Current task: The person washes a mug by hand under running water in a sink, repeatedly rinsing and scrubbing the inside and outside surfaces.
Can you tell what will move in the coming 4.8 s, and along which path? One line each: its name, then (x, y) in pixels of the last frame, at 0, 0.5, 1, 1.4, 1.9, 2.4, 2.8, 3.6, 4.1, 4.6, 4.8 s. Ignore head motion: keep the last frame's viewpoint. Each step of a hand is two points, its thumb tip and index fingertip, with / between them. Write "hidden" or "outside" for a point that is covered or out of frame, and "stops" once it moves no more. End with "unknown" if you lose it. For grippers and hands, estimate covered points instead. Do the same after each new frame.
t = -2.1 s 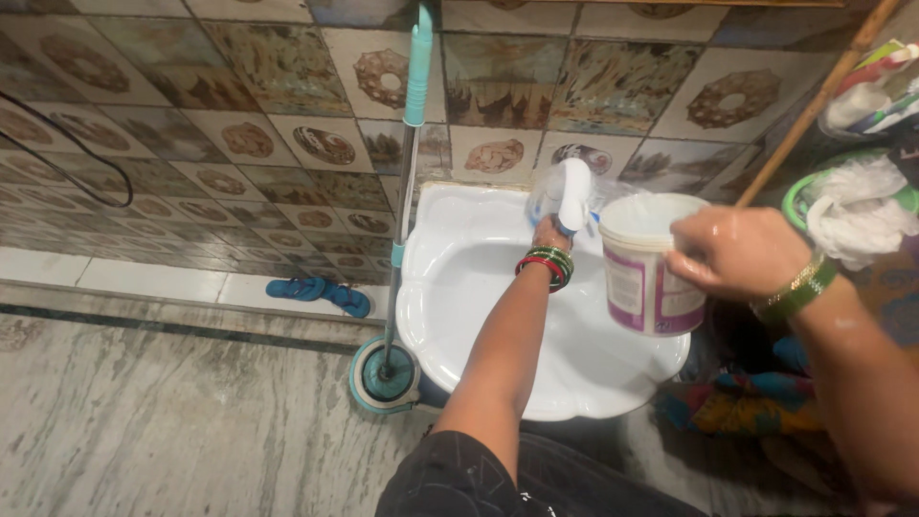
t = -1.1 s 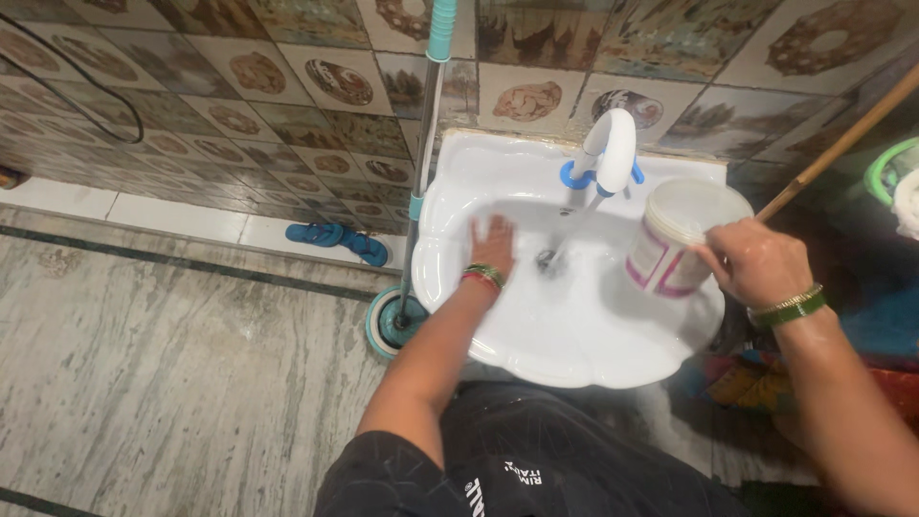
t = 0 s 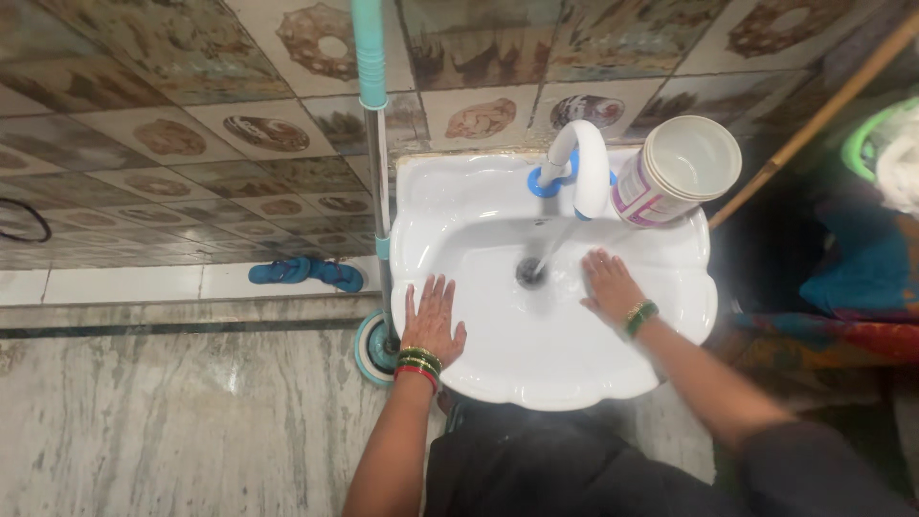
left hand: (459, 329)/(448, 285) (457, 327)/(442, 281) (459, 327)/(438, 280) (460, 322)/(438, 276) (455, 320)/(435, 270) (447, 314)/(420, 271) (438, 318)/(417, 273) (444, 315)/(418, 272) (448, 319)/(419, 273) stops
right hand: (579, 298)/(579, 261) (560, 319)/(554, 286) (528, 321)/(514, 290) (445, 319)/(449, 280) (514, 351)/(520, 314) (649, 338)/(650, 302) (632, 287)/(653, 247) (645, 284)/(669, 246) (573, 272)/(588, 232) (497, 263)/(496, 218) (450, 235)/(458, 192)

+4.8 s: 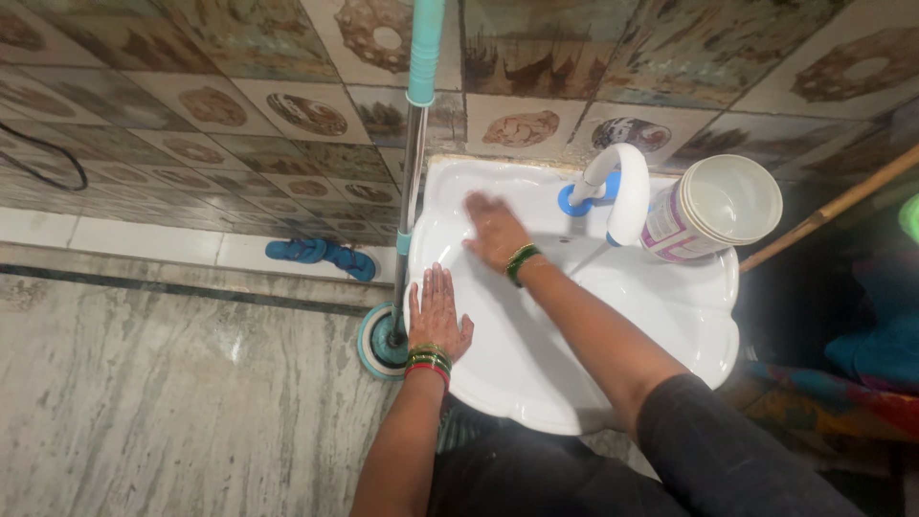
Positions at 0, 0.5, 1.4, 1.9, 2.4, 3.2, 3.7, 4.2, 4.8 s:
left hand: (464, 321)/(442, 270) (465, 316)/(443, 268) (470, 318)/(446, 268) (472, 323)/(447, 273) (473, 318)/(448, 267) (643, 215)/(634, 220) (480, 303)/(474, 239) (485, 321)/(475, 237) (490, 323)/(477, 239)
right hand: (476, 232)/(491, 189) (492, 261)/(484, 243) (582, 204)/(576, 210) (576, 227)/(571, 232) (638, 204)/(622, 208) (628, 145)/(621, 126) (599, 248)/(591, 250) (678, 211)/(665, 217) (634, 162)/(632, 133)

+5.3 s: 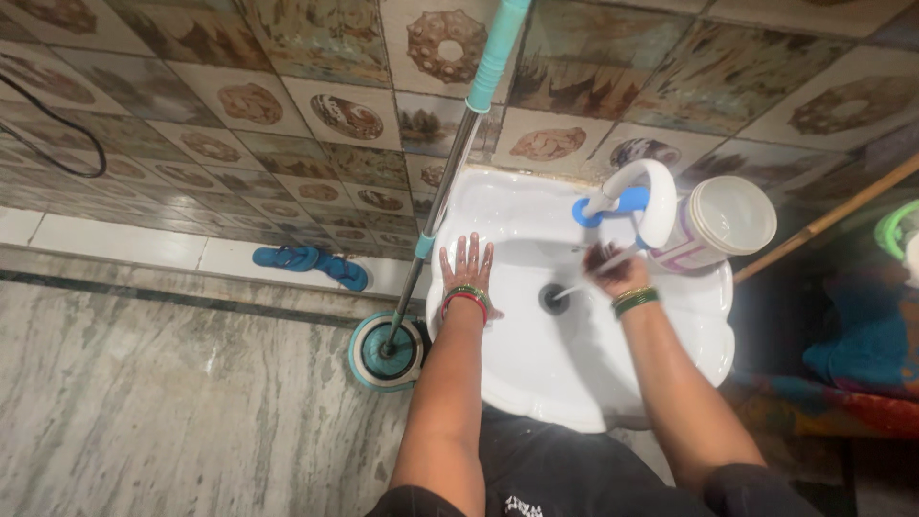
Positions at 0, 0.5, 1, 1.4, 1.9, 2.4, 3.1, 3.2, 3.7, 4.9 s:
white plastic tub with purple label: (714, 224) (714, 224) (714, 224) (714, 224) (714, 224) (714, 224) (714, 224) (714, 224) (680, 265) (614, 319)
right hand: (627, 236)/(613, 235) (606, 229)/(588, 228) (603, 225)/(588, 223) (509, 251)/(514, 217) (533, 243)/(545, 207) (583, 258)/(569, 254) (586, 273)/(618, 245) (607, 274)/(632, 247) (671, 299)/(673, 295) (620, 293)/(633, 291)

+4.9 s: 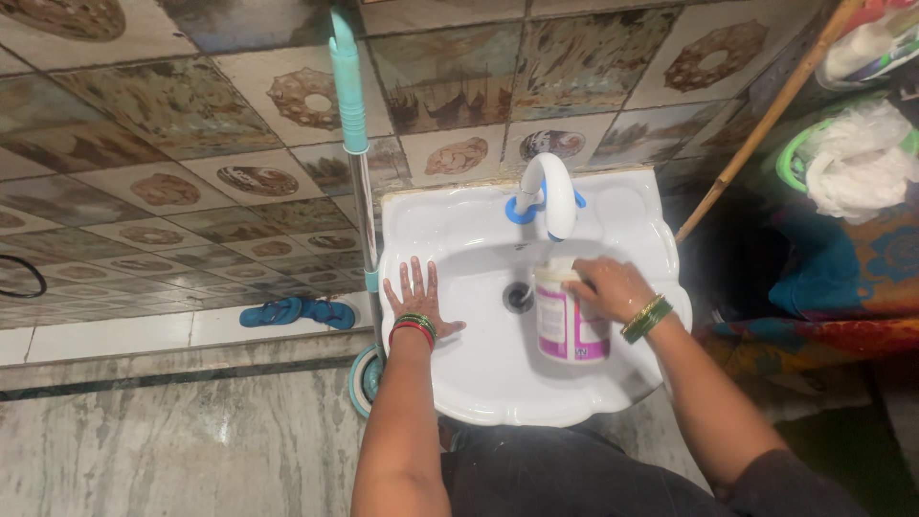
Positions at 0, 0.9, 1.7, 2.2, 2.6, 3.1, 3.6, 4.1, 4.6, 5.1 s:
white plastic tub with purple label: (572, 312) (542, 319) (571, 343) (662, 185) (639, 188) stops
right hand: (569, 286)/(583, 279) (530, 295)/(546, 288) (573, 289)/(569, 299) (656, 217)/(672, 212) (567, 276)/(563, 256) (458, 354)/(455, 318) (489, 319)/(493, 280) (556, 316)/(547, 284) (511, 376)/(496, 345) (435, 348)/(431, 314)

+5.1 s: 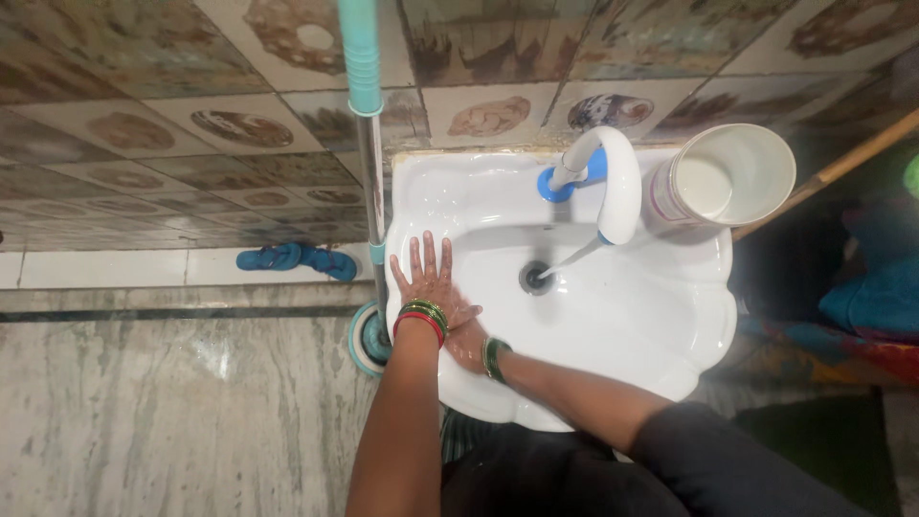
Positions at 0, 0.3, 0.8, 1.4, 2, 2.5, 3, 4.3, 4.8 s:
left hand: (477, 313)/(443, 239) (477, 315)/(442, 240) (450, 323)/(440, 265) (429, 325)/(439, 274) (431, 315)/(444, 269) (434, 316)/(441, 261) (443, 320)/(441, 262) (465, 311)/(432, 248) (469, 308)/(437, 244)
right hand: (443, 337)/(441, 297) (552, 410)/(542, 367) (640, 351)/(662, 298) (491, 297)/(493, 260) (474, 318)/(482, 281) (576, 228)/(575, 244) (538, 194)/(535, 178) (595, 216)/(588, 229) (597, 219)/(578, 216)

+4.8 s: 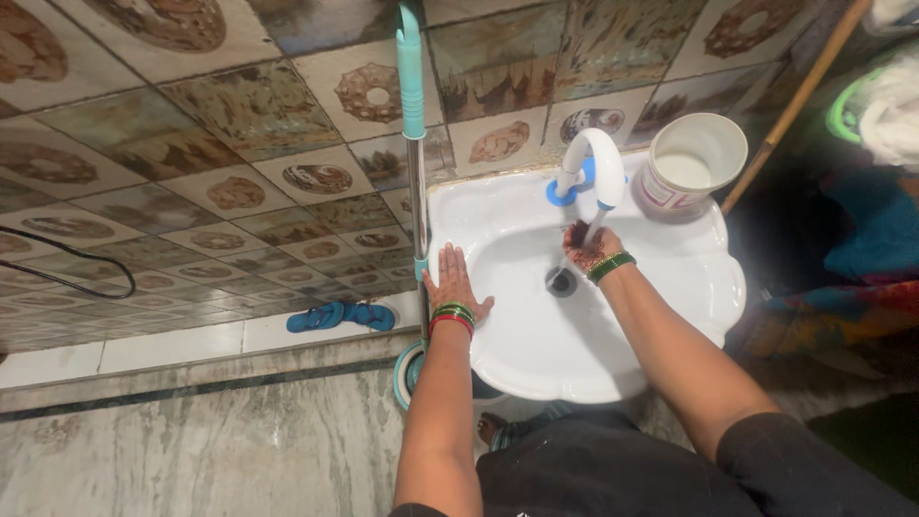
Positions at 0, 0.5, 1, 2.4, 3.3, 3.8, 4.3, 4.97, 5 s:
left hand: (490, 301)/(456, 250) (566, 212)/(578, 218) (579, 213)/(574, 200) (486, 343)/(444, 276) (477, 336)/(452, 280) stops
right hand: (586, 212)/(569, 211) (601, 209)/(583, 208) (623, 218)/(617, 214) (546, 294)/(546, 308) (506, 381)/(499, 346) (565, 316)/(550, 300) (561, 198)/(555, 205) (590, 195)/(589, 186) (594, 203)/(594, 187)

